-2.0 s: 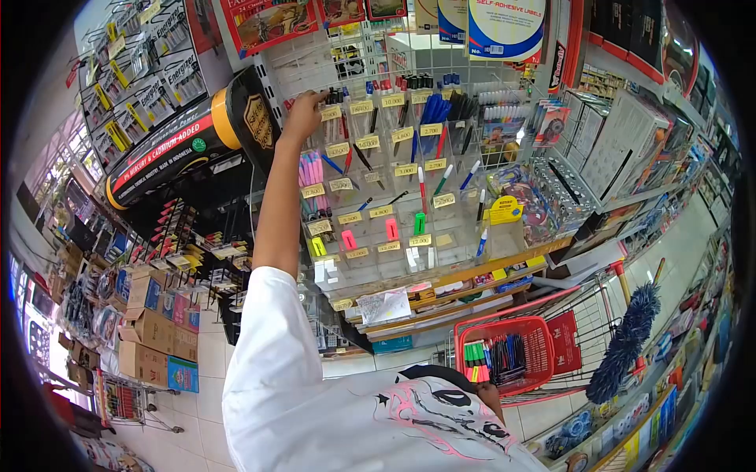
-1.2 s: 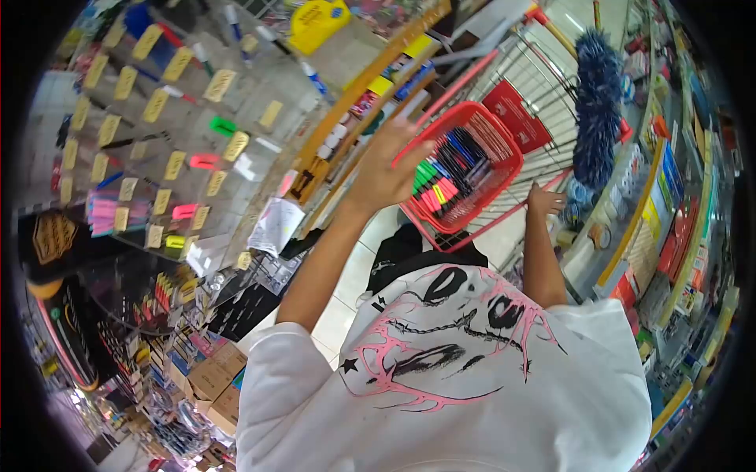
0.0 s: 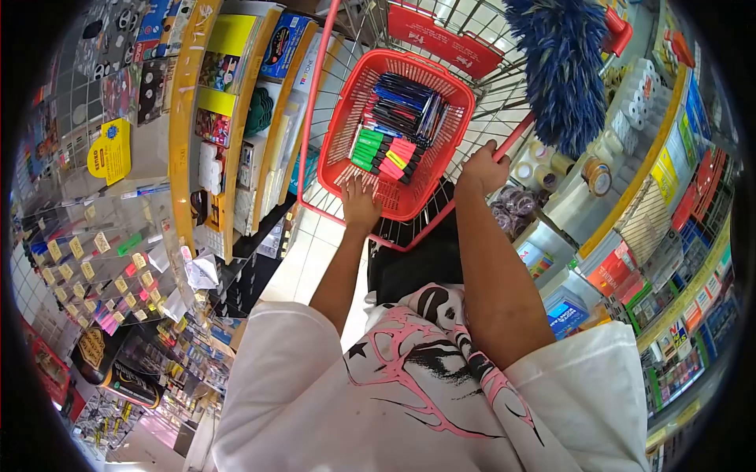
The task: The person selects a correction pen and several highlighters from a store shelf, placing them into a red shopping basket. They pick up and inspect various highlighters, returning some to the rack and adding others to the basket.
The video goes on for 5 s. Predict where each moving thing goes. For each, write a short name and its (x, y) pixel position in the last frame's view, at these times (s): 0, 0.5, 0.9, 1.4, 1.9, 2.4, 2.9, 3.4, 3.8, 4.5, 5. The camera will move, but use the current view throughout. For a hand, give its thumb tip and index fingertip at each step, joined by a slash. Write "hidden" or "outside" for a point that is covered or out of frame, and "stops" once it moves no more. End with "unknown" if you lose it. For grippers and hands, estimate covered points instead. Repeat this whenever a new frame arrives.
white marker with black cap: hidden hidden (364, 137) (369, 131) (369, 137) (382, 145) (321, 161) (188, 214) (142, 262) (146, 290) (154, 296)
left hand: (376, 197)/(369, 183) (369, 150)/(352, 140) (371, 155)/(359, 150) (382, 141)/(368, 142) (374, 146)/(362, 141) (384, 147)/(379, 147) (319, 165)/(321, 154) (190, 220)/(186, 205) (148, 271)/(137, 252) (143, 301)/(133, 266) (149, 304)/(142, 274)
right hand: (494, 143)/(485, 156) (494, 143)/(484, 153) (494, 141)/(483, 149) (493, 141)/(486, 151) (493, 141)/(487, 150) (493, 141)/(488, 151) (492, 141)/(492, 151) (495, 139)/(498, 149) (496, 136)/(487, 141) (495, 133)/(494, 139) (493, 141)/(486, 148)

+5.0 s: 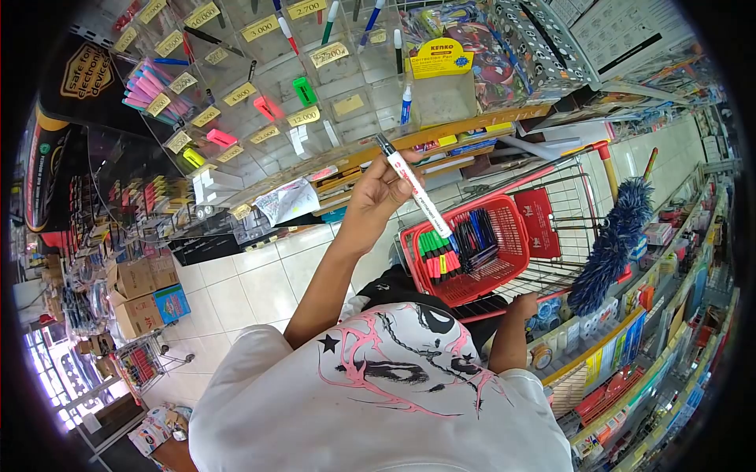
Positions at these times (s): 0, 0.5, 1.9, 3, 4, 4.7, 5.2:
white marker with black cap: (415, 186) (393, 195) (118, 3) outside hidden hidden hidden
left hand: (409, 183)/(416, 157) (389, 192)/(377, 150) unknown

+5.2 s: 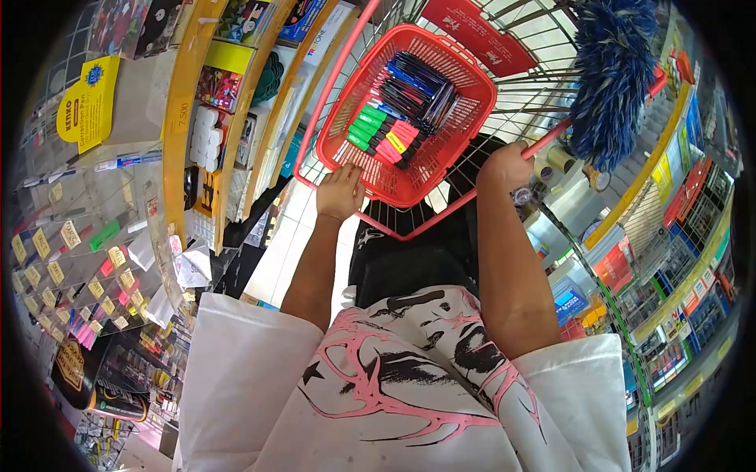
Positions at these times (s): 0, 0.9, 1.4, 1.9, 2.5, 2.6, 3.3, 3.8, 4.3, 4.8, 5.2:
blue correction pen: (389, 110) (389, 110) (383, 116) (388, 118) (375, 120) (371, 119) (117, 218) (97, 284) (99, 214) (120, 187) (124, 172)
left hand: (358, 182)/(359, 170) (365, 191)/(363, 185) (385, 120)/(372, 113) (382, 117)/(369, 111) (378, 131)/(373, 121) (372, 133)/(370, 119) (95, 263)/(89, 250) (86, 338)/(76, 321) (73, 248)/(68, 245) (86, 215)/(76, 212) (87, 215)/(80, 212)

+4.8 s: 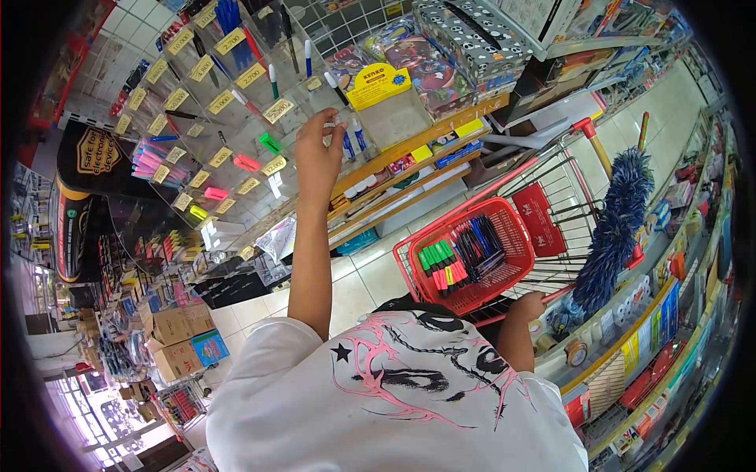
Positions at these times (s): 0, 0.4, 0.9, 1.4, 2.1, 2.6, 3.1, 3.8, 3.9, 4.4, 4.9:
left hand: (344, 126)/(335, 115) (339, 126)/(332, 118) (350, 129)/(345, 122) (347, 127)/(341, 122) (452, 276)/(445, 275) (445, 249)/(446, 244) (453, 253)/(450, 246) (458, 261)/(455, 254) (459, 259)/(456, 253) (460, 235)/(457, 233) (449, 245)/(445, 240)

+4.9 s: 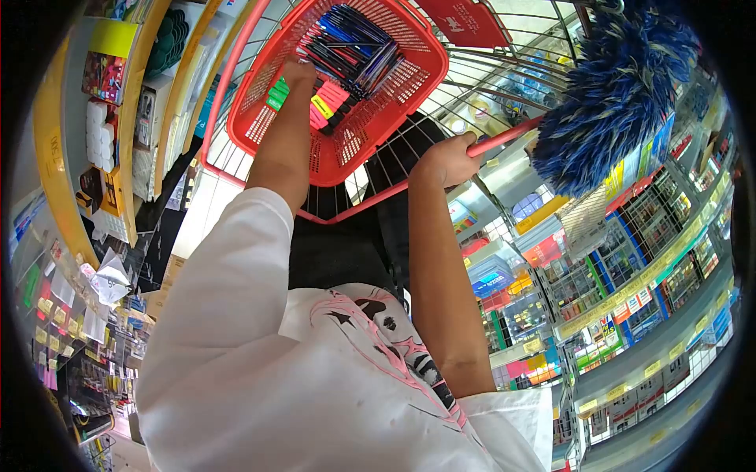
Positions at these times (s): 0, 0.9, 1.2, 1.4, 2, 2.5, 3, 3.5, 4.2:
blue correction pen: (310, 70) (302, 82) (278, 103) (219, 126) (49, 306) hidden (29, 221) stops
left hand: (307, 63)/(299, 59) (288, 81)/(281, 75) (257, 123)/(250, 114) (166, 181)/(159, 168) (71, 385)/(65, 382) unknown
right hand: (474, 137)/(462, 142) (475, 135)/(463, 142) (472, 132)/(465, 135) (473, 121)/(467, 123) (458, 114)/(449, 110) (454, 115)/(447, 111) (447, 120)/(441, 113) (446, 125)/(438, 124) (315, 149)/(323, 127)

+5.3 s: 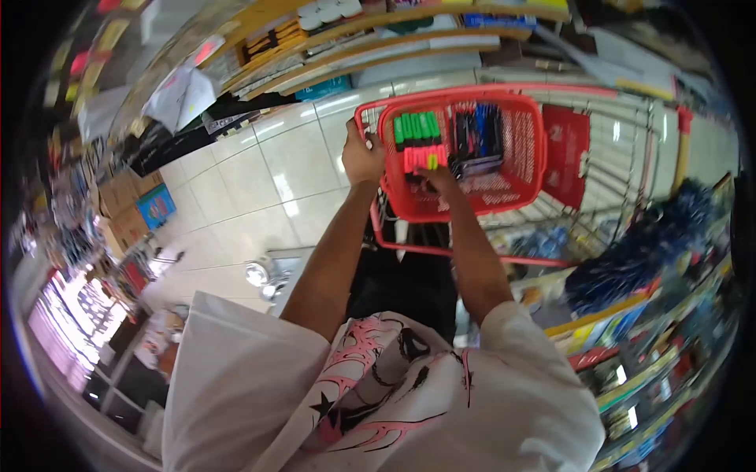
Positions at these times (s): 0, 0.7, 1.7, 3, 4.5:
yellow highlighter: (432, 162) (479, 265) (246, 210) (83, 76) (88, 68)
left hand: (370, 133)/(361, 123) (447, 279)/(453, 264) (231, 259)/(214, 217) (181, 232)/(182, 213) (260, 210)/(264, 194)
right hand: (416, 165)/(421, 174) (484, 297)/(486, 250) (229, 245)/(217, 207) (59, 117)/(55, 110) (417, 215)/(425, 218)

